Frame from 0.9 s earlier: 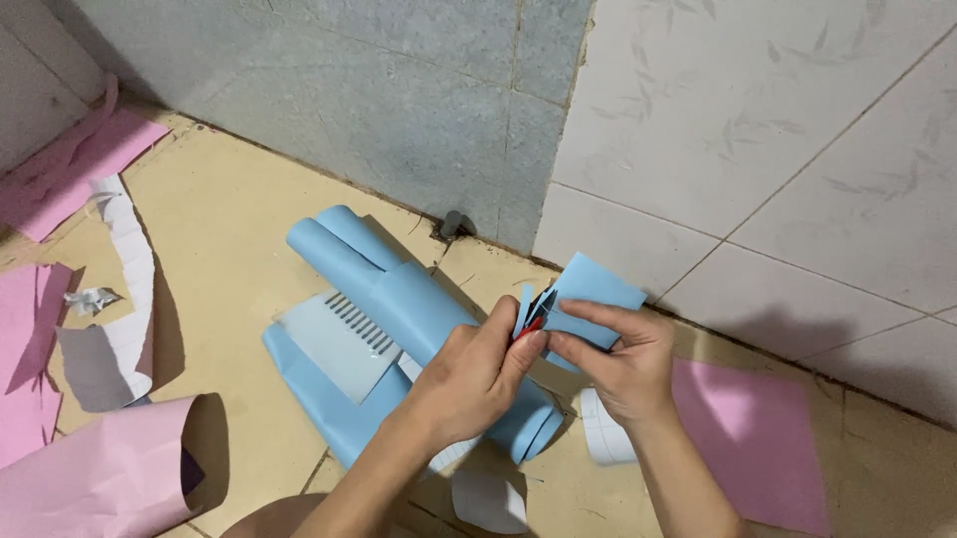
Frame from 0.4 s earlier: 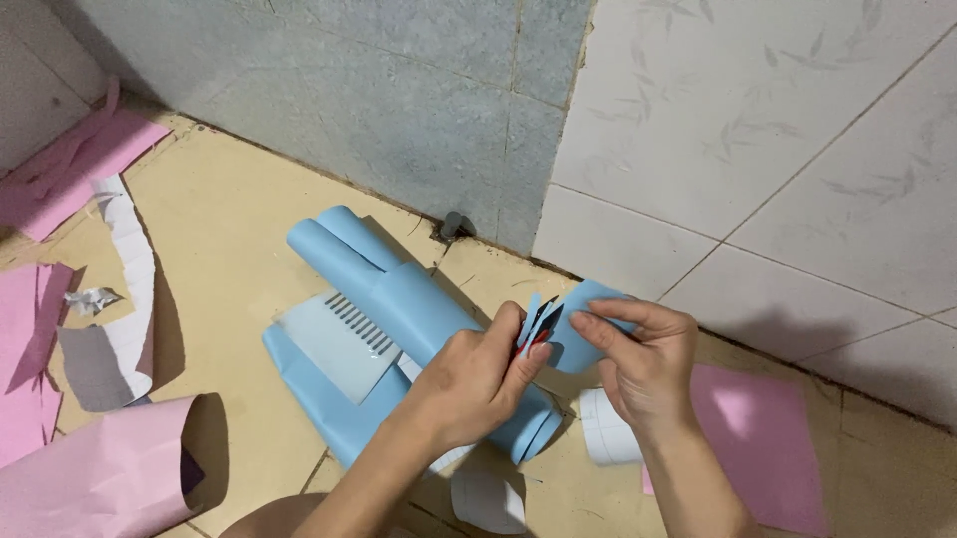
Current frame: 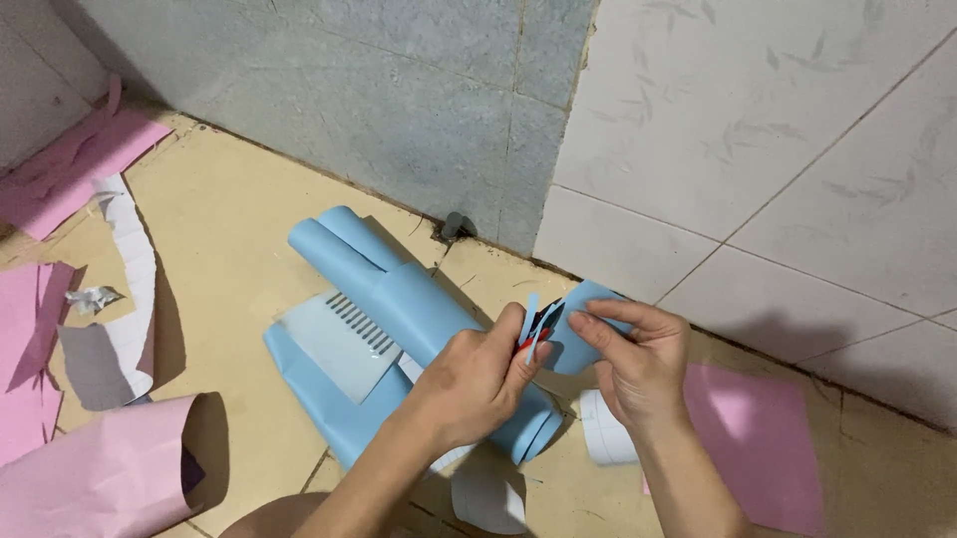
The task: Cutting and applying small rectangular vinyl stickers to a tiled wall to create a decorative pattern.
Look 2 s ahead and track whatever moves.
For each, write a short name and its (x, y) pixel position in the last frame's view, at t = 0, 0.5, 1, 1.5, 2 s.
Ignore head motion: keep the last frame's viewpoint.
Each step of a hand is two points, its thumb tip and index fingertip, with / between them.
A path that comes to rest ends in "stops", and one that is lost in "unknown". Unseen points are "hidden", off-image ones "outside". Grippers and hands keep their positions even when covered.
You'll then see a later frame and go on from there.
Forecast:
red-handled scissors: (543, 329) (543, 327) (541, 323) (538, 317) (508, 316)
small blue vinyl rectangle: (580, 324) (580, 324) (576, 328) (566, 337) (558, 345)
thin blue vinyl strip: (529, 315) (534, 313) (533, 310) (531, 304) (488, 286)
left hand: (547, 346)/(517, 353) (546, 342)/(521, 350) (547, 337)/(522, 347) (541, 333)/(525, 336) (496, 292)/(507, 319)
right hand: (580, 330)/(590, 311) (575, 331)/(586, 310) (570, 335)/(579, 311) (562, 342)/(568, 317) (540, 338)/(556, 313)

